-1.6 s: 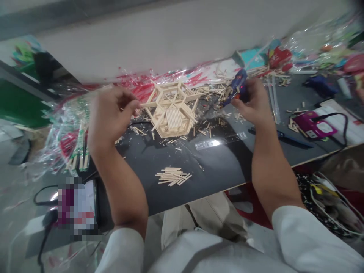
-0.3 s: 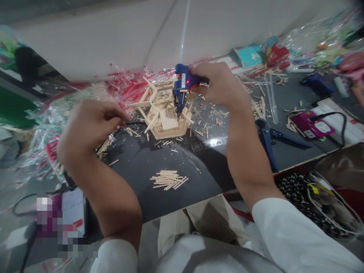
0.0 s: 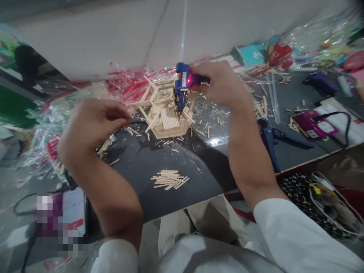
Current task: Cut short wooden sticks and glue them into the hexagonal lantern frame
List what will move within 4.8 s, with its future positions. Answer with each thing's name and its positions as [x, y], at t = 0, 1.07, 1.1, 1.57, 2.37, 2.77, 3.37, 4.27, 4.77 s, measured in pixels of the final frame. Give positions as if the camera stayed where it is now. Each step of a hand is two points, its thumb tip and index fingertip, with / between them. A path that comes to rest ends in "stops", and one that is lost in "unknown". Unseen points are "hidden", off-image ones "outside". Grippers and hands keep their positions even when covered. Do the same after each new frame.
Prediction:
blue hot glue gun: [184, 83] [190, 75] [192, 72] [193, 67] [191, 69] [191, 68] [191, 67] [190, 66] [206, 45]
left hand: [132, 127]/[131, 122] [129, 120]/[133, 117] [129, 119]/[133, 117] [126, 116]/[129, 116] [133, 114]/[131, 114] [133, 112]/[131, 115] [137, 115]/[137, 117] stops
right hand: [193, 91]/[186, 84] [200, 86]/[192, 75] [200, 87]/[193, 73] [197, 85]/[194, 67] [196, 76]/[190, 60] [194, 75]/[189, 62] [195, 72]/[188, 61] [194, 72]/[187, 62] [208, 66]/[209, 34]

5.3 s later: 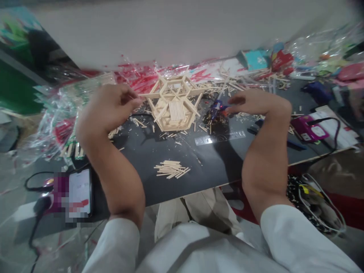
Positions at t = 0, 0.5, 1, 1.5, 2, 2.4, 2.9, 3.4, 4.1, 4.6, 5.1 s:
short wooden stick: hidden hidden hidden [183, 96] [184, 94] [184, 97] [185, 104] [188, 93] [191, 97] stops
short wooden stick: hidden [157, 159] [147, 156] [147, 156] [147, 156] [147, 156] [147, 156] [147, 156] hidden hidden hidden
left hand: [139, 104]/[136, 106] [142, 106]/[142, 107] [142, 108]/[140, 109] [176, 111]/[175, 118] [185, 109]/[180, 116] [192, 105]/[182, 113] [189, 103]/[181, 112] [201, 90]/[186, 100] [189, 101]/[188, 103] [188, 100]/[182, 108] [186, 100]/[185, 108]
right hand: [228, 112]/[229, 108] [167, 168]/[168, 165] [167, 160]/[173, 159] [173, 101]/[186, 99] [174, 100]/[186, 92] [175, 98]/[182, 86] [181, 115]/[181, 94] [185, 110]/[186, 85] [192, 101]/[195, 98] [189, 101]/[194, 102] [191, 103]/[189, 107]

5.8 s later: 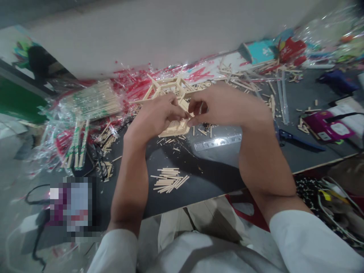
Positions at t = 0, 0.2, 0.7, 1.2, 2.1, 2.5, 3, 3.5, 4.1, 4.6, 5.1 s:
left hand: [177, 117]/[184, 120] [178, 118]/[184, 122] [178, 118]/[184, 122] [180, 115]/[182, 120] [177, 112]/[177, 106] [177, 110]/[176, 107] [173, 99]/[173, 98] [167, 92]/[167, 103] [136, 88]/[145, 98] unknown
right hand: [188, 123]/[192, 118] [183, 123]/[190, 117] [183, 125]/[188, 118] [182, 125]/[187, 116] [184, 123]/[186, 116] [182, 123]/[185, 116] [184, 122]/[187, 117] [184, 124]/[187, 116] [176, 171]/[177, 176] [169, 180]/[167, 178] unknown

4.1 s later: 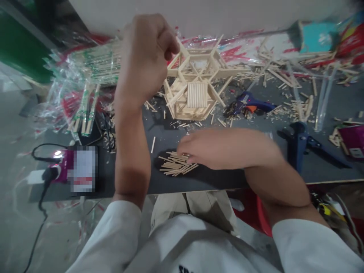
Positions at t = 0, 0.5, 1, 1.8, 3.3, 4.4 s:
short wooden stick: hidden hidden hidden [225, 74] [207, 82] [208, 83]
right hand: [189, 156]/[189, 161] [176, 163]/[174, 161] unknown

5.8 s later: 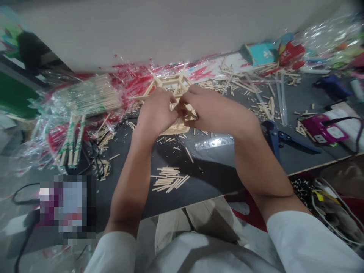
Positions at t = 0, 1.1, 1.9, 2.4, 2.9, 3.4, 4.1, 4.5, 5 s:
blue hot glue gun: hidden [222, 116] [222, 85] [222, 67] [203, 71] [218, 51] [215, 58] [214, 63] [217, 59]
left hand: [177, 112]/[179, 106] [177, 98]/[172, 108] [166, 94]/[160, 103] [168, 97]/[163, 105] [170, 98]/[164, 106] [171, 100]/[166, 107] [179, 94]/[172, 103] [179, 98]/[173, 105] [178, 98]/[173, 107]

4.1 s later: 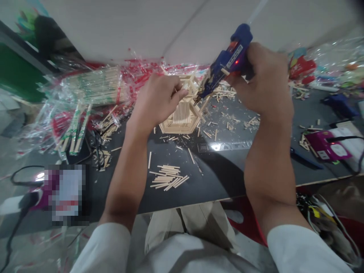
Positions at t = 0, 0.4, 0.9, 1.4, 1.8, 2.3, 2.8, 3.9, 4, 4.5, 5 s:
blue hot glue gun: [230, 61] [228, 66] [232, 62] [222, 71] [214, 76] [212, 76] [210, 77] [226, 56] [228, 53] [222, 61] [223, 60]
left hand: [190, 92]/[182, 100] [189, 96]/[182, 103] [188, 97]/[182, 105] [185, 95]/[179, 102] [185, 96]/[178, 103] [186, 95]/[178, 103] [185, 96]/[179, 104] [179, 92]/[171, 99] [179, 92]/[172, 99] [176, 92]/[171, 99] [173, 93]/[168, 100]
right hand: [226, 82]/[229, 71] [229, 84]/[229, 76] [221, 89]/[230, 74] [226, 86]/[227, 80] [221, 89]/[225, 83] [220, 90]/[222, 85] [219, 90]/[223, 84] [212, 81]/[227, 59] [209, 81]/[229, 55] [220, 81]/[227, 67] [225, 77]/[228, 68]

